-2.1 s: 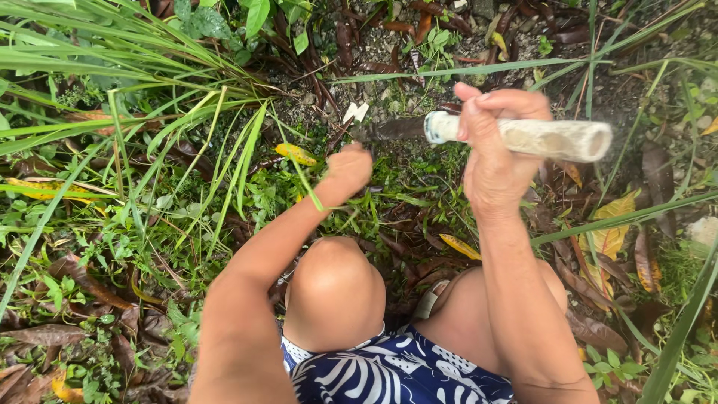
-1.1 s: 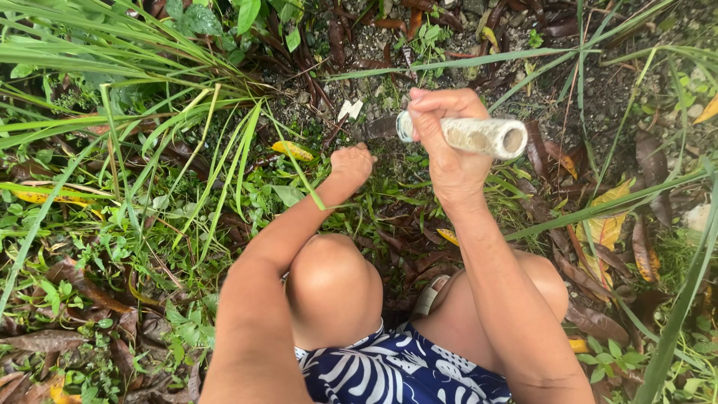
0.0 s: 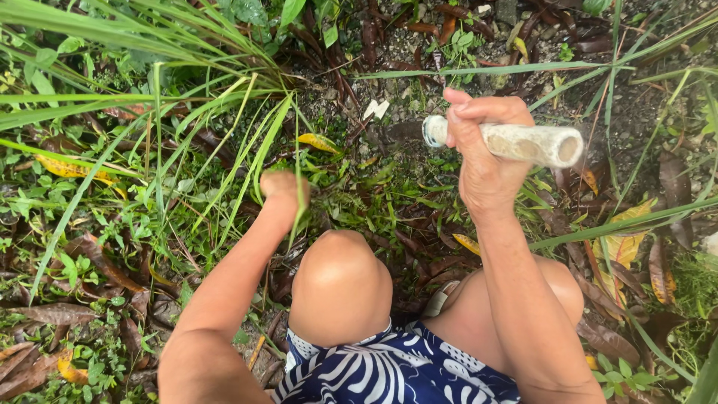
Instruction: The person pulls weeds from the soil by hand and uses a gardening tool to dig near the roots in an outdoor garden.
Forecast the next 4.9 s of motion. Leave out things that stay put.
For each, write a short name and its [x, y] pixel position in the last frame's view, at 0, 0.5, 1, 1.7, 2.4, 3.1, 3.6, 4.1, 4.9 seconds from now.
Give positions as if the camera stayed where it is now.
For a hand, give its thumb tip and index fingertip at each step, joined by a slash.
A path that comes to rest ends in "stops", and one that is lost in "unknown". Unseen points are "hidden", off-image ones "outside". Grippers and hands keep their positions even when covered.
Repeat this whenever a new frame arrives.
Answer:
white-handled garden knife: [477, 136] [475, 143] [480, 152] [465, 137] [453, 136] [423, 135] [489, 121] [482, 90] [491, 79]
left hand: [295, 192]/[290, 190] [364, 162]/[360, 157] [348, 172]/[349, 171] [302, 158]/[303, 149] [332, 165]/[334, 159] [295, 158]/[293, 159] [298, 179]/[294, 175] [393, 35]/[389, 34] [375, 13]/[368, 6]
right hand: [455, 117]/[470, 114] [455, 124]/[469, 123] [466, 137]/[477, 131] [449, 119]/[466, 119] [434, 120]/[441, 120] [401, 124]/[411, 122] [479, 97]/[500, 91] [467, 72]/[477, 66] [467, 62]/[477, 59]

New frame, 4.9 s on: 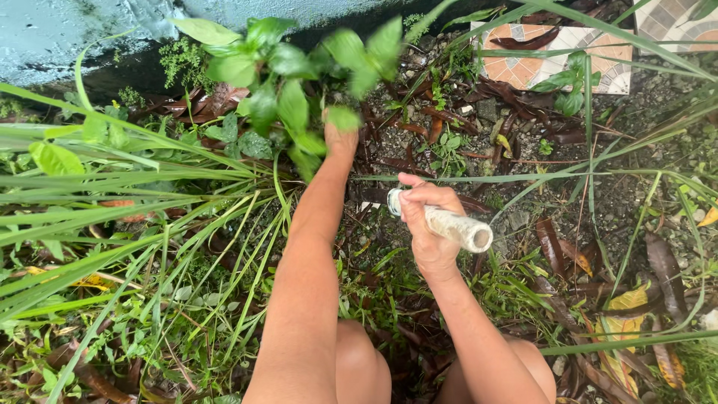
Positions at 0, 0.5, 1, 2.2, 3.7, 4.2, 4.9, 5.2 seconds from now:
white-handled garden knife: [424, 213] [412, 212] [417, 217] [428, 219] [407, 221] [411, 217] [390, 241] [396, 269]
tall broad-leaved weed: [359, 67] [387, 87] [311, 81] [326, 82] outside stops
handful of dead brown leaves: hidden hidden hidden hidden [312, 194] [314, 194] [260, 351] outside
left hand: [347, 134]/[341, 128] [353, 144]/[351, 145] [298, 138]/[300, 141] [333, 77]/[326, 78] [294, 161]/[298, 125] [305, 163]/[305, 158] [250, 328]/[253, 322] outside
right hand: [403, 201]/[410, 199] [395, 196]/[400, 194] [398, 200]/[410, 195] [408, 201]/[417, 200] [387, 207]/[393, 208] [392, 205]/[402, 204] [370, 230]/[375, 229] [376, 254]/[389, 254]

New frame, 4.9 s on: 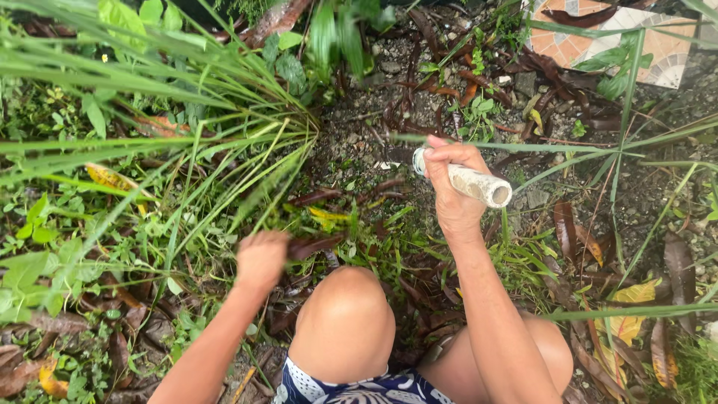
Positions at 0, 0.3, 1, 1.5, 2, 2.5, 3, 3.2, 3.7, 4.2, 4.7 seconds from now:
white-handled garden knife: [447, 172] [456, 190] [497, 209] [542, 208] [610, 226] [692, 279] [717, 286] [673, 260] [650, 240] [621, 226] [625, 245]
small yellow leaf: [328, 217] [328, 217] [323, 221] [302, 287] stops
handful of dead brown leaves: [305, 245] [215, 322] hidden hidden hidden hidden hidden hidden hidden hidden hidden
left hand: [275, 246]/[278, 242] [217, 314]/[207, 305] [302, 221]/[305, 212] [290, 214]/[295, 206] [378, 207]/[380, 203] [451, 198]/[456, 192] [477, 166]/[480, 157] [477, 145]/[491, 129] [463, 142]/[461, 139] [453, 184]/[453, 183] [423, 154]/[426, 140]
right hand: [430, 157]/[435, 157] [439, 172]/[453, 174] [484, 188]/[502, 187] [555, 184]/[577, 193] [611, 190]/[633, 205] [716, 240]/outside outside [675, 230]/[700, 241] [641, 205]/[659, 215] [611, 193]/[627, 204] [627, 211]/[643, 228]

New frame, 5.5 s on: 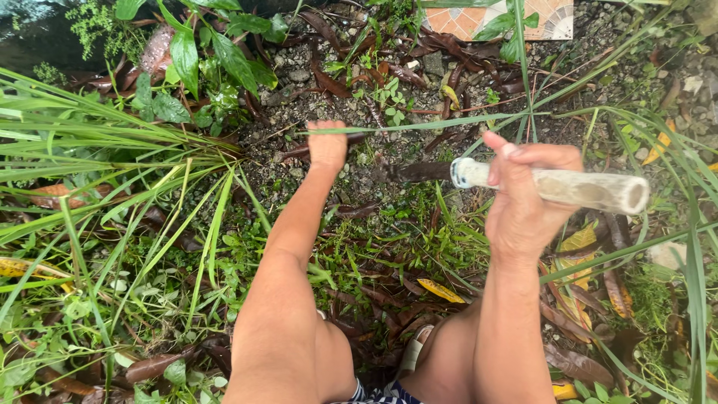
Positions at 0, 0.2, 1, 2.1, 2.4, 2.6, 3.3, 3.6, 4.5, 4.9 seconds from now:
white-handled garden knife: [510, 180] [548, 182] [649, 249] [363, 245] [360, 196] [379, 148] [401, 151] [416, 114] [447, 234] [447, 266]
left hand: [336, 142]/[335, 132] [359, 164]/[363, 150] [536, 311]/[546, 279] [384, 224]/[392, 202] [384, 189]/[392, 173] [403, 134]/[422, 115] [421, 141]/[440, 128] [439, 106]/[445, 90] [458, 231]/[476, 217] [452, 268]/[488, 262]
right hand: [512, 152]/[530, 158] [563, 152]/[588, 163] [629, 207]/[641, 228] [354, 309]/[345, 231] [507, 193]/[538, 143] [576, 187]/[614, 148] [664, 185]/outside [670, 190]/outside outside outside

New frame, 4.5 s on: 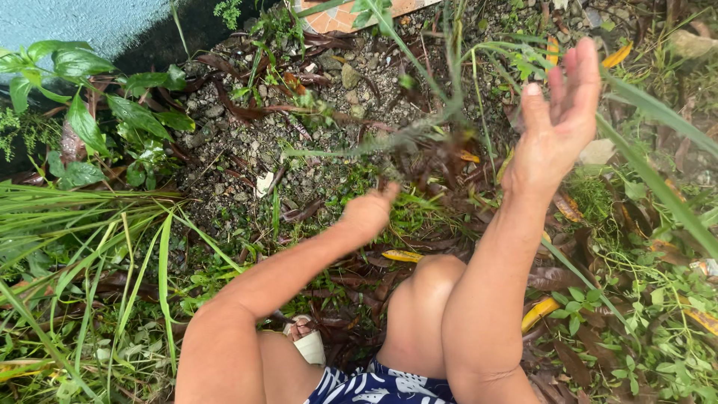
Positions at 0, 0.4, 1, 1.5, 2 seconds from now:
white-handled garden knife: [368, 213] [377, 241] [347, 199] [333, 207] [348, 164]
left hand: [375, 206]/[387, 188] [381, 241]/[411, 222] [365, 192]/[369, 176] [343, 202]/[348, 181] [361, 153]/[381, 132]
right hand: [524, 94]/[584, 51] [570, 100]/[637, 61] [601, 107]/[655, 77] [420, 147]/[456, 121] [425, 142]/[436, 141]

